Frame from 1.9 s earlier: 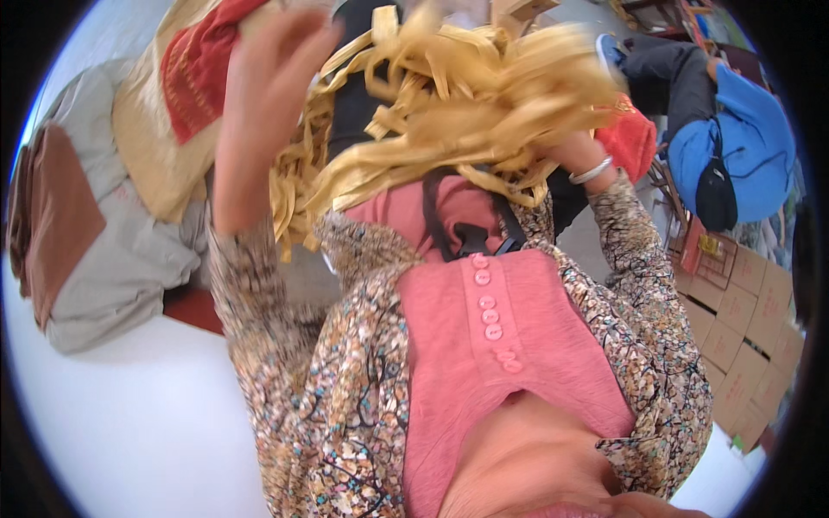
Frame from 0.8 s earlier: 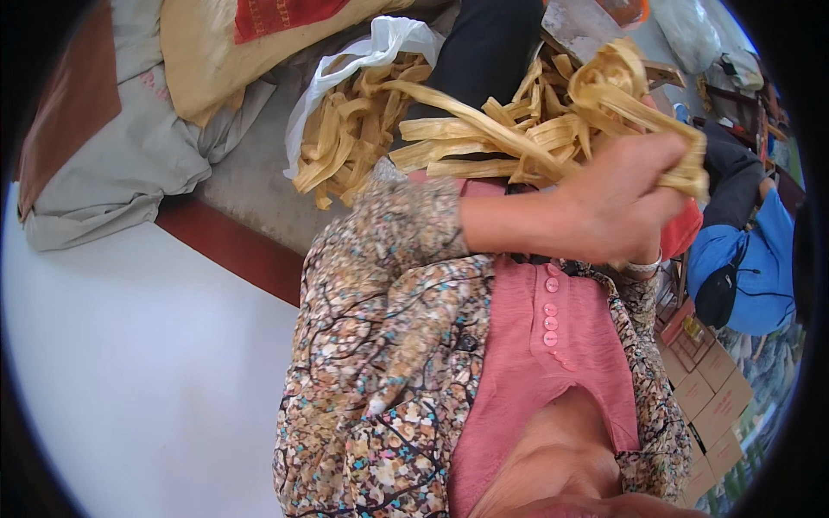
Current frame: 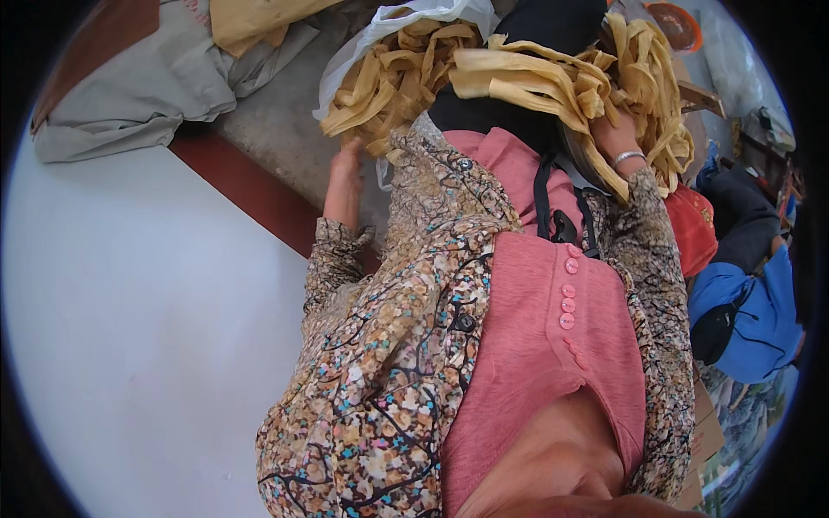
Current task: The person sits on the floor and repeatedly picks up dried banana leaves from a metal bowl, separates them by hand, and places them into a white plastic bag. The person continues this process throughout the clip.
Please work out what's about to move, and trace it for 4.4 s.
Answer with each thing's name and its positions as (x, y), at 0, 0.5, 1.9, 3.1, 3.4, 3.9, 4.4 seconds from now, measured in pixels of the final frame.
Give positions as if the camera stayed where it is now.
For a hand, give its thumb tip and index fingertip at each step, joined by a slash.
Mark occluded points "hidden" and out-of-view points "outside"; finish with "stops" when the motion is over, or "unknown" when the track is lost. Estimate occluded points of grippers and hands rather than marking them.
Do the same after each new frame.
bundle of yellow dried strips: (609, 93) (638, 112) stops
white plastic bag of strips: (395, 75) (390, 71) (485, 27) (579, 30) (630, 30) (486, 5) (420, 22)
left hand: (351, 137)/(348, 142) (364, 162)/(366, 160) (299, 87)/(300, 93) (393, 131)/(373, 86) (338, 135)/(339, 111) (379, 1)/outside (386, 69)/(392, 52)
right hand: (586, 113)/(587, 105) (573, 85)/(575, 39) outside outside outside (401, 23)/(397, 33) (406, 67)/(400, 63)

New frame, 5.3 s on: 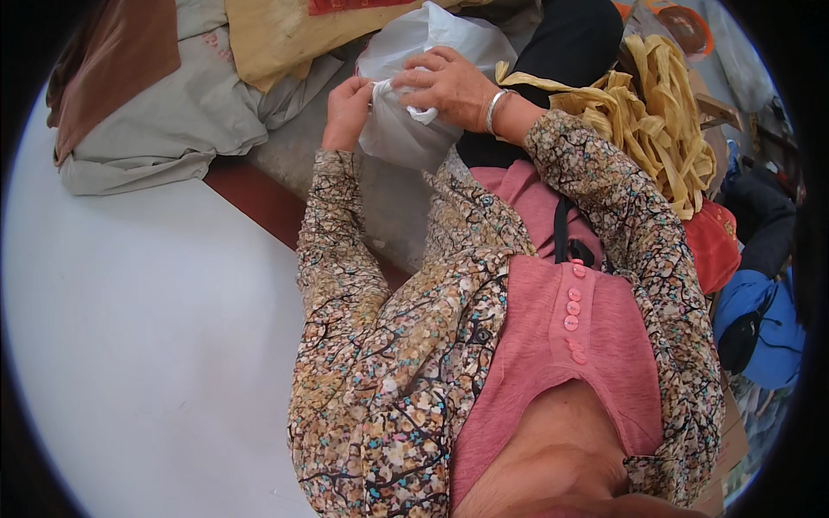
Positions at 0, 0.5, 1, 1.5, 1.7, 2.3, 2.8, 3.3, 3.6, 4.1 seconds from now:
bundle of yellow dried strips: (648, 117) (648, 117) (648, 117) (648, 117) (648, 117) (648, 117) (618, 159) (596, 155) (602, 163) (592, 165)
white plastic bag of strips: (421, 84) (430, 87) (471, 77) (443, 64) (397, 63) (523, 78) stops
left hand: (374, 84)/(377, 80) (359, 72)/(356, 72) (379, 16)/(385, 20) (430, 64)/(422, 49) (426, 76)/(418, 63) (486, 3)/outside (630, 88)/(634, 71) (586, 130)/(575, 121) (587, 128)/(590, 115) (592, 106)/(600, 98)
right hand: (423, 102)/(412, 101) (490, 167)/(491, 162) (510, 160)/(511, 155) (443, 6)/(441, 14) (511, 30)/(506, 4) (679, 172)/(704, 181) (616, 180)/(618, 175) (593, 154)/(597, 142) (646, 183)/(644, 172) (655, 171)/(640, 156)

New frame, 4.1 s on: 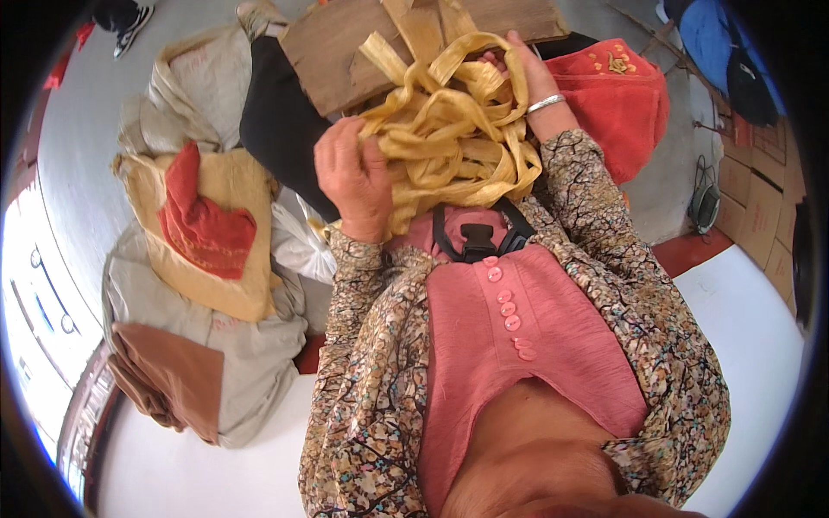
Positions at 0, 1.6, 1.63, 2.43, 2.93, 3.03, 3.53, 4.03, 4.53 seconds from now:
bundle of yellow dried strips: (447, 136) (414, 143) (416, 137) (426, 138) stops
single long yellow strip: hidden hidden hidden hidden (321, 227) (314, 217) (435, 157) (495, 182) (531, 189)
left hand: (367, 139)/(361, 125) (351, 197)/(350, 189) (367, 182)/(364, 171) (355, 192)/(328, 174) (285, 240)/(299, 220) (278, 233)/(289, 208) (413, 175)/(415, 165) (465, 175)/(465, 168) (503, 185)/(504, 180)
right hand: (505, 35)/(482, 43) (445, 166)/(421, 124) (446, 166)/(422, 125) (510, 134)/(504, 112) (474, 191)/(463, 161) (463, 222)/(460, 192) (508, 158)/(507, 153) (477, 128)/(478, 113) (558, 181)/(558, 170)

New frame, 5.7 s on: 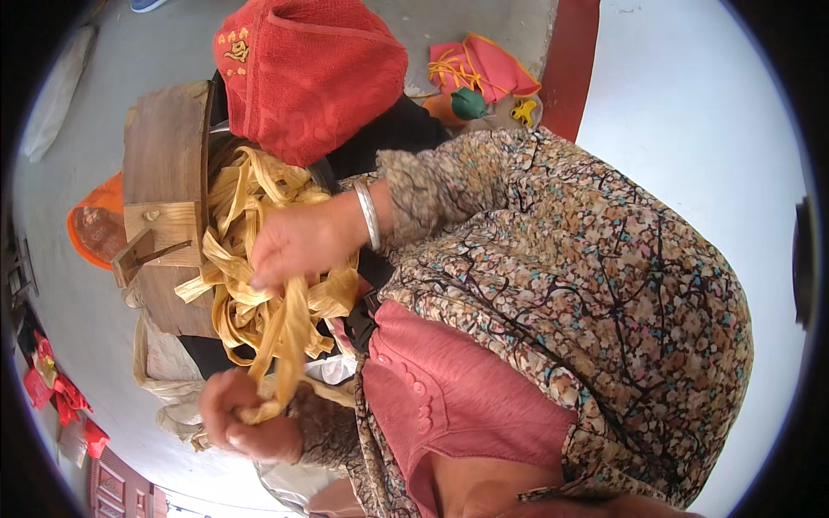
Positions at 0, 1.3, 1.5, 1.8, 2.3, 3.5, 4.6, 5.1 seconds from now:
single long yellow strip: (288, 343) (255, 259) (241, 263) (225, 259) (226, 269) (252, 272) (229, 257) (188, 232)
left hand: (219, 425)/(220, 372) (256, 287)/(236, 282) (253, 274)/(223, 274) (238, 273)/(212, 266) (222, 284)/(233, 264) (257, 292)/(261, 287) (228, 283)/(240, 268) (181, 254)/(187, 246)
right hand: (263, 295)/(285, 290) (252, 259)/(264, 257) (231, 258)/(236, 279) (229, 254)/(223, 259) (202, 268)/(203, 272) (269, 256)/(257, 243) (219, 239)/(224, 236) (178, 210)/(181, 202)

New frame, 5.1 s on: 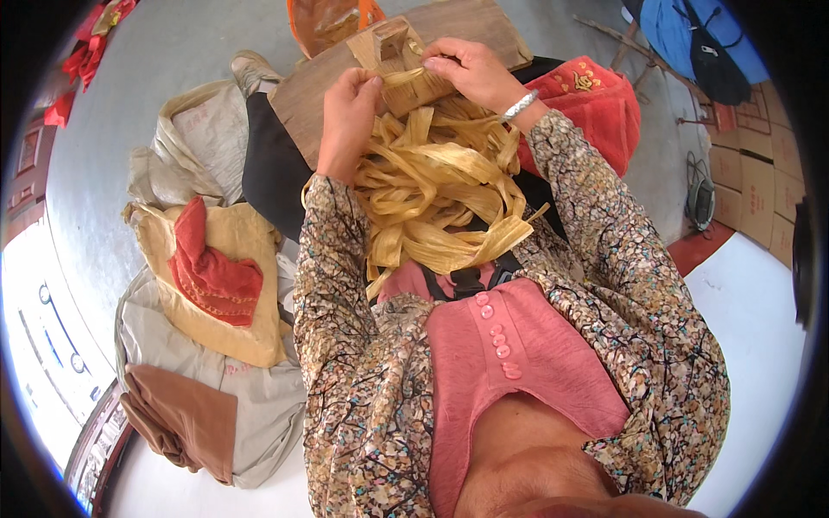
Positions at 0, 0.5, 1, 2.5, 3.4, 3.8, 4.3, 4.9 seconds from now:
single long yellow strip: (404, 78) (443, 136) (479, 157) (451, 146) (421, 89) (411, 85) (428, 119) (465, 102)
left hand: (377, 78)/(382, 82) (442, 106)/(458, 117) (424, 143)/(450, 142) (425, 167)/(434, 170) (397, 100)/(403, 99) (381, 84)/(380, 85) (425, 123)/(419, 139) (477, 147)/(469, 102)
right hand: (431, 61)/(430, 61) (425, 104)/(439, 99) (451, 158)/(421, 164) (469, 114)/(459, 107) (445, 72)/(437, 70) (438, 70)/(433, 62) (418, 105)/(435, 109) (462, 95)/(436, 84)

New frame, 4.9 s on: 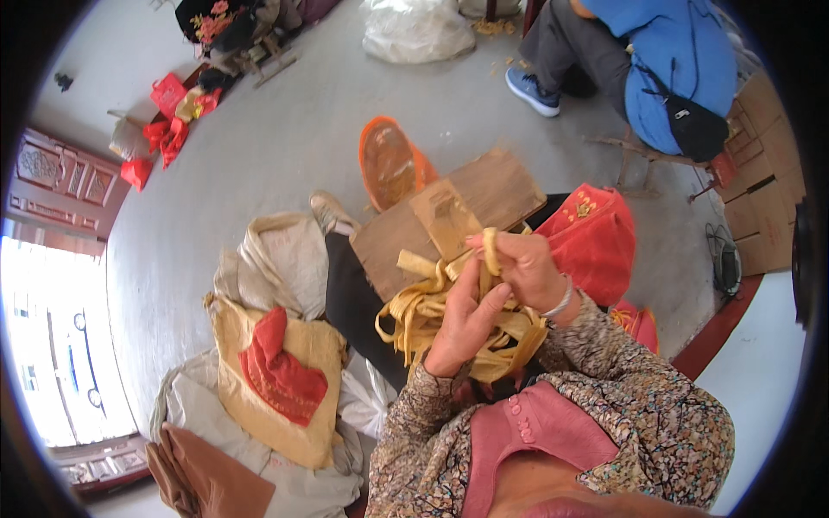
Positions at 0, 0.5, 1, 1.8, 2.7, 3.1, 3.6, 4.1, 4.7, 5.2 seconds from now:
single long yellow strip: (491, 253) (472, 293) (472, 287) (498, 286) (483, 286) (489, 284) (487, 297) (490, 300) (472, 253) (458, 232)
left hand: (501, 284)/(495, 251) (466, 304)/(463, 299) (479, 309)/(489, 305) (488, 306)/(489, 278) (481, 302)/(485, 298) (483, 298)/(479, 287) (479, 308)/(478, 309) (485, 307)/(484, 311) (456, 266)/(462, 265) (442, 228)/(443, 232)
right hand: (488, 249)/(472, 242) (475, 290)/(475, 285) (486, 286)/(479, 277) (492, 286)/(475, 281) (491, 255)/(479, 257) (498, 283)/(505, 274) (507, 300)/(513, 280) (496, 292)/(494, 298) (487, 240)/(484, 243) (472, 219)/(469, 215)

